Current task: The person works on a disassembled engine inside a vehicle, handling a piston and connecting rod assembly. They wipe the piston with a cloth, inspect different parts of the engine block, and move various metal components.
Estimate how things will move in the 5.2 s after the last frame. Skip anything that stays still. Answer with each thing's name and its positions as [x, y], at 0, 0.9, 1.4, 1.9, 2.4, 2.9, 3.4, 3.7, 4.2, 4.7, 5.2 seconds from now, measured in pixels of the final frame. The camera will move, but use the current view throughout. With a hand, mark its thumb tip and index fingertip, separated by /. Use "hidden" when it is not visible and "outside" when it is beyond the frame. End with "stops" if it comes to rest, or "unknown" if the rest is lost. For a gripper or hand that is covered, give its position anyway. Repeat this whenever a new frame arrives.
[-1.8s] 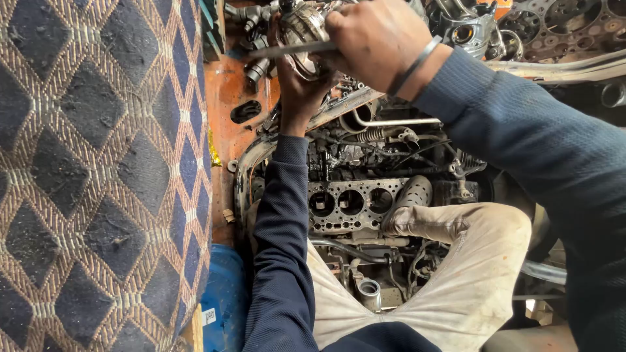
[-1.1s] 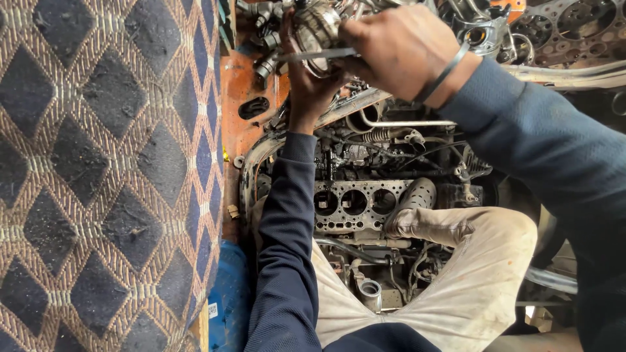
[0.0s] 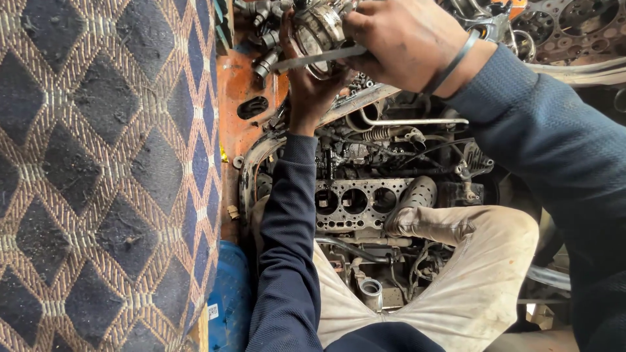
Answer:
thin flat metal blade: [319, 58] [318, 37] [320, 74] [317, 73] [314, 73] [321, 73] [321, 43] [320, 56] [329, 57] [316, 43] [342, 74]
left hand: [358, 71]/[287, 16] [357, 72]/[286, 19] [360, 75]/[291, 17] [359, 78]/[289, 20] [362, 77]/[289, 19] [363, 76]/[292, 18] [366, 73]/[293, 14] [363, 71]/[321, 26] [360, 73]/[295, 15] [359, 77]/[299, 22] [364, 82]/[300, 22]
right hand: [349, 63]/[356, 35] [339, 56]/[365, 44] [359, 64]/[360, 36] [356, 66]/[353, 34] [351, 70]/[356, 35] [357, 66]/[356, 37] [349, 56]/[373, 49] [348, 64]/[360, 39] [357, 71]/[389, 45] [343, 58]/[368, 54] [355, 79]/[372, 48]

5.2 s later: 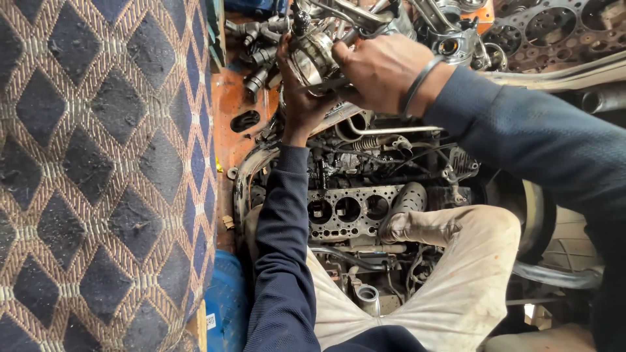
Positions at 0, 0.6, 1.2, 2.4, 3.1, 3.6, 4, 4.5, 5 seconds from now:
thin flat metal blade: [328, 85] [315, 80] [316, 70] [314, 80] [316, 79] [315, 64] [315, 80] [317, 65] [319, 60]
left hand: [349, 91]/[286, 40] [351, 86]/[294, 40] [351, 90]/[288, 39] [351, 86]/[291, 39] [355, 90]/[294, 37] [350, 87]/[288, 36] [360, 91]/[297, 38] [355, 89]/[311, 44] [351, 87]/[284, 34]
right hand: [339, 89]/[354, 60] [338, 85]/[352, 58] [337, 78]/[361, 61] [338, 80]/[354, 69] [335, 82]/[352, 62] [336, 77]/[362, 61] [343, 75]/[350, 53] [338, 78]/[366, 69] [330, 74]/[357, 74]

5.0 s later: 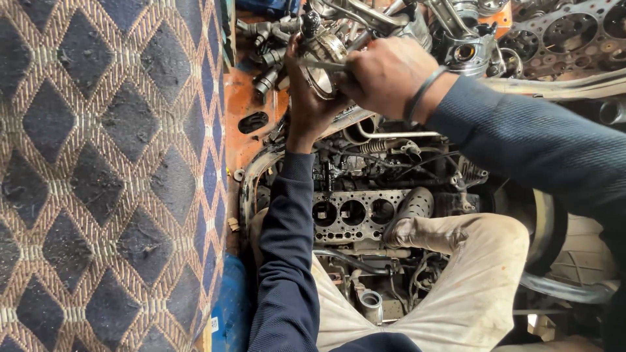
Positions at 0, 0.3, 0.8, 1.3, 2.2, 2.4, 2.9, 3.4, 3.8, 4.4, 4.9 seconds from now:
piston and connecting rod assembly: [323, 58] [321, 60] [328, 58] [329, 59] [337, 60] [336, 65] [337, 62] [340, 67] [335, 67] [333, 63] [332, 61]
thin flat metal blade: [327, 66] [317, 84] [317, 75] [323, 78] [336, 79] [339, 105] [338, 81] [347, 96] [339, 96] [337, 95] [326, 86]
left hand: [358, 93]/[292, 38] [362, 96]/[303, 38] [362, 94]/[313, 42] [363, 97]/[303, 40] [368, 102]/[312, 40] [370, 106]/[312, 43] [367, 104]/[314, 45] [372, 109]/[311, 45] [369, 104]/[314, 47] [364, 101]/[298, 48] [367, 99]/[306, 37]
right hand: [338, 80]/[365, 81] [344, 83]/[355, 64] [347, 84]/[367, 74] [346, 90]/[366, 75] [359, 90]/[378, 68] [366, 100]/[377, 72] [366, 97]/[375, 65] [376, 101]/[373, 79] [361, 94]/[375, 80] [363, 94]/[371, 71] [360, 95]/[364, 70]

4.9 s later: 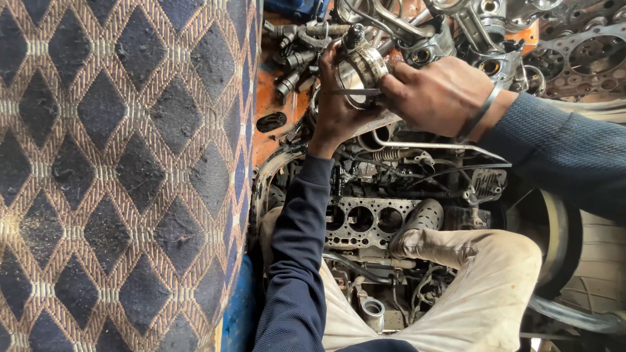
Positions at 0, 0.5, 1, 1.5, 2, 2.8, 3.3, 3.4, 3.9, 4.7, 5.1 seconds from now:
piston and connecting rod assembly: [361, 68] [358, 80] [352, 78] [352, 82] [355, 82] [361, 82] [358, 81] [359, 81] [362, 79] stops
thin flat metal blade: [354, 92] [355, 45] [322, 13] [321, 21] [323, 32] [326, 25] [319, 28] [321, 26] [332, 34] [335, 6] [325, 36]
right hand: [388, 103]/[393, 79] [372, 64]/[385, 37] [338, 33]/[361, 29] [337, 46]/[362, 24] [344, 42]/[368, 30] [342, 39]/[370, 35] [344, 45]/[363, 35] [342, 41]/[360, 34] [351, 41]/[365, 26] [347, 22]/[370, 34] [347, 43]/[368, 24]

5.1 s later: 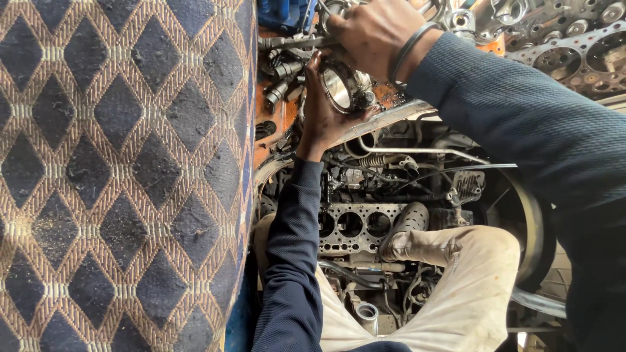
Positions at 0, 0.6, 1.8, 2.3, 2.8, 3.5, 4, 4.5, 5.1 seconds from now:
thin flat metal blade: [305, 43] [313, 53] [325, 28] [316, 54] [320, 46] [310, 59] [311, 44] [320, 28] [317, 31]
left hand: [371, 116]/[312, 58] [373, 118]/[321, 58] [380, 125]/[330, 60] [381, 122]/[330, 58] [380, 123]/[327, 58] [375, 118]/[324, 58] [374, 117]/[323, 56] [377, 116]/[328, 57] [376, 119]/[329, 60]
right hand: [327, 49]/[347, 31] [338, 50]/[343, 25] [335, 48]/[363, 61] [347, 56]/[356, 35] [339, 60]/[370, 46] [339, 53]/[352, 37] [334, 56]/[357, 47] [329, 48]/[354, 61] [330, 52]/[359, 59]

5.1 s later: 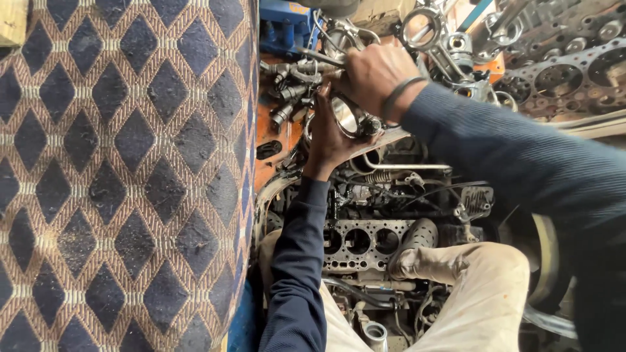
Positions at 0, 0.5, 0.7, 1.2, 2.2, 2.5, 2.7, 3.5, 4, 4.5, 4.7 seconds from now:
thin flat metal blade: [321, 58] [320, 60] [312, 66] [313, 67] [326, 73] [316, 65] [317, 66] [300, 76] [314, 78] [312, 76] [315, 70]
right hand: [333, 77]/[361, 83] [327, 79]/[360, 80] [339, 73]/[351, 74] [333, 84]/[353, 80] [339, 89]/[359, 83] [337, 83]/[345, 75] [332, 91]/[347, 85] [331, 82]/[328, 59] [336, 85]/[346, 73] [338, 88]/[344, 78] [339, 80]/[352, 77]

